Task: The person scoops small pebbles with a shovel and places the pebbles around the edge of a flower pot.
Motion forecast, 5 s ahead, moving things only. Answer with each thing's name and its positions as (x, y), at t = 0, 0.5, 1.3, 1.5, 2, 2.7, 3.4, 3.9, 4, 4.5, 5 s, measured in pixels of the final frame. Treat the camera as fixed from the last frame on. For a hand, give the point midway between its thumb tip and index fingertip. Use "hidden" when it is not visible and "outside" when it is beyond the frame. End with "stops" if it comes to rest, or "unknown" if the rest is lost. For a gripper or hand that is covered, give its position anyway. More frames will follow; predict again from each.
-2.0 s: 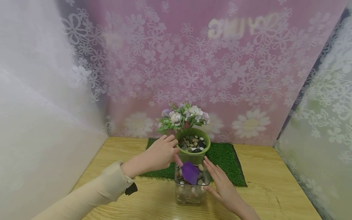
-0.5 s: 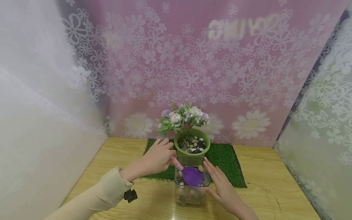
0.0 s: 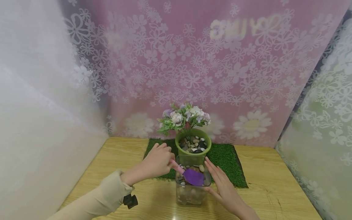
purple shovel with pink handle: (186, 174) (185, 172) (182, 171) (179, 170) (175, 163) (185, 140) (191, 136) (184, 135) (181, 137) (178, 155) (185, 170)
left hand: (177, 163) (177, 165) (173, 167) (169, 165) (165, 159) (177, 138) (186, 133) (174, 131) (171, 132) (169, 147) (176, 157)

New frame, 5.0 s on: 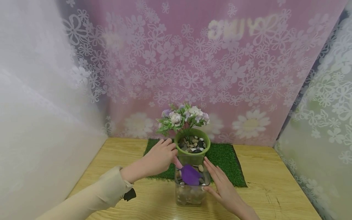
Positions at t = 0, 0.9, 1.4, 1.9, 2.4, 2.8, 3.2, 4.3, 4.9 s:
purple shovel with pink handle: (184, 170) (187, 170) (186, 173) (180, 169) (173, 160) (179, 143) (182, 135) (183, 131) (167, 145)
left hand: (175, 157) (180, 158) (176, 165) (171, 163) (163, 156) (169, 141) (175, 132) (172, 129) (157, 143)

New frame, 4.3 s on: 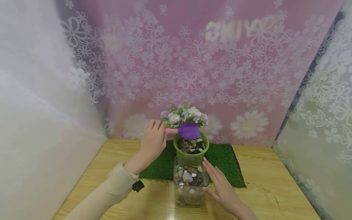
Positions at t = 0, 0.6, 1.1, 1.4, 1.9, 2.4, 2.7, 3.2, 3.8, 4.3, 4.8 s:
purple shovel with pink handle: (181, 131) (165, 145) (156, 147) (143, 144) (123, 149) (119, 160) (118, 163) (118, 165) (118, 167) stops
left hand: (171, 130) (156, 144) (148, 146) (135, 148) (117, 156) (113, 166) (112, 169) (112, 171) (118, 174) (118, 176) (119, 176)

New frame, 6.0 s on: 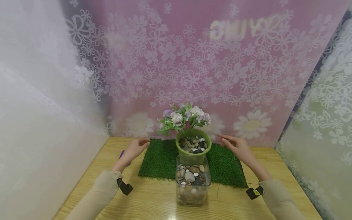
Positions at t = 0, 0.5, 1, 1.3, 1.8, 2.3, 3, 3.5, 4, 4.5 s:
green flower pot with flowers: (194, 144) (194, 144) (193, 144) (194, 144) (190, 142) (178, 137) (167, 138) (165, 142) stops
left hand: (154, 142) (175, 140) (180, 141) (180, 141) (177, 139) (165, 133) (154, 133) (153, 136) stops
right hand: (223, 138) (216, 138) (213, 138) (213, 139) (210, 136) (199, 131) (187, 134) (184, 138) (185, 138) (188, 142)

